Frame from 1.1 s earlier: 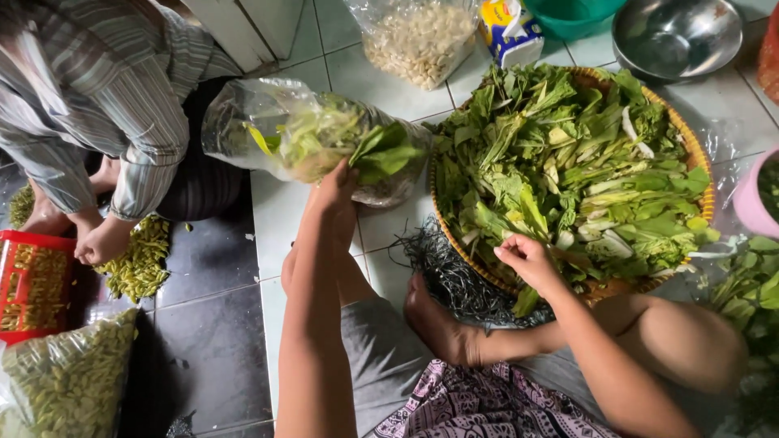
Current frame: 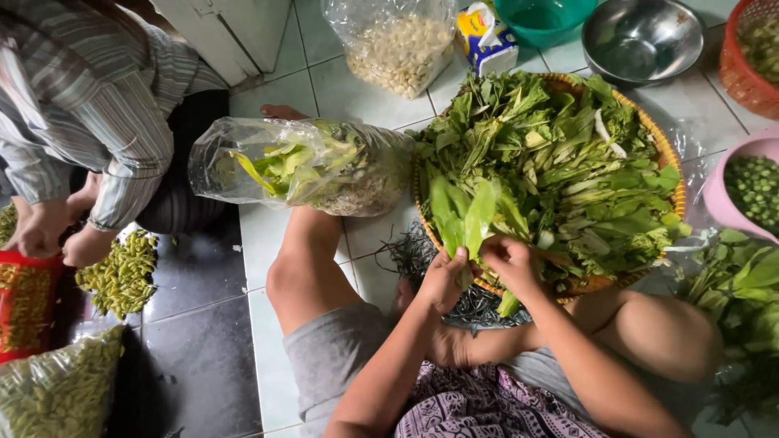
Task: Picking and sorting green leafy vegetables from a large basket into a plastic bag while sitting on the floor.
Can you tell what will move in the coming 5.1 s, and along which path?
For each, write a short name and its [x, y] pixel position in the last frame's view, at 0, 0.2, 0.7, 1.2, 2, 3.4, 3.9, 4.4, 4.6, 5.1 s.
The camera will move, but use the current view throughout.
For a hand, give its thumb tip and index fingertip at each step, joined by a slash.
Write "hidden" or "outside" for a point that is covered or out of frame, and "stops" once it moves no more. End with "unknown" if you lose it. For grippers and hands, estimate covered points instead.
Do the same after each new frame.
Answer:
small bunch of leafy greens: [464, 221] [442, 218] [439, 224] [457, 231] [466, 230] [460, 232] [466, 230] [458, 232] stops
left hand: [464, 248]/[470, 249] [447, 241]/[453, 242] [445, 247]/[448, 244] [461, 264]/[458, 246] [448, 253]/[452, 256] [456, 255]/[449, 253] [461, 264]/[460, 260] [455, 267]/[453, 263] [453, 268]/[448, 262] [449, 265]/[446, 263]
right hand: [477, 254]/[479, 248] [472, 262]/[469, 254] [494, 237]/[496, 233] [458, 266]/[461, 270] [458, 256]/[463, 264] [466, 267]/[464, 270] [462, 259]/[463, 258] [455, 260]/[457, 258] [453, 258]/[451, 260] [456, 266]/[448, 261]

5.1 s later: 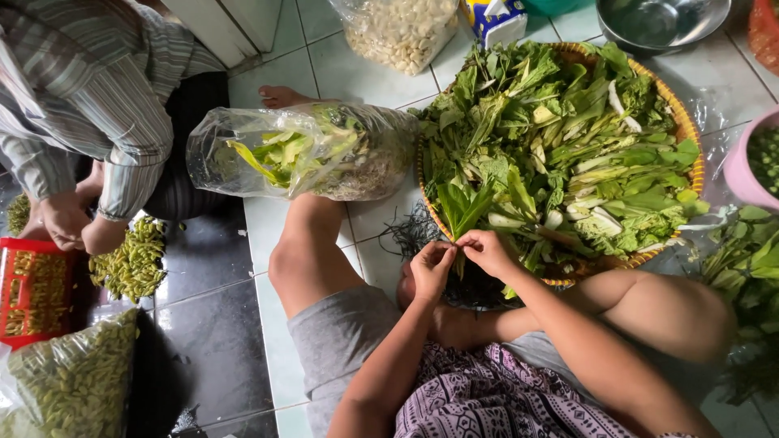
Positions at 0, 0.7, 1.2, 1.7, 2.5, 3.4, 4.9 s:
small bunch of leafy greens: [460, 214] [461, 213] [461, 211] [456, 214] [457, 219] [444, 226] [445, 223]
left hand: [456, 247]/[453, 245] [457, 255]/[452, 253] [450, 248]/[446, 246] [450, 248]/[445, 246] [445, 242]/[439, 244] [474, 260]/[470, 248] [448, 254]/[447, 252]
right hand: [462, 248]/[455, 242] [459, 247]/[452, 237] [459, 249]/[455, 246] [460, 251]/[459, 247] [471, 254]/[476, 255] [472, 253]/[472, 254] [458, 245]/[456, 244]

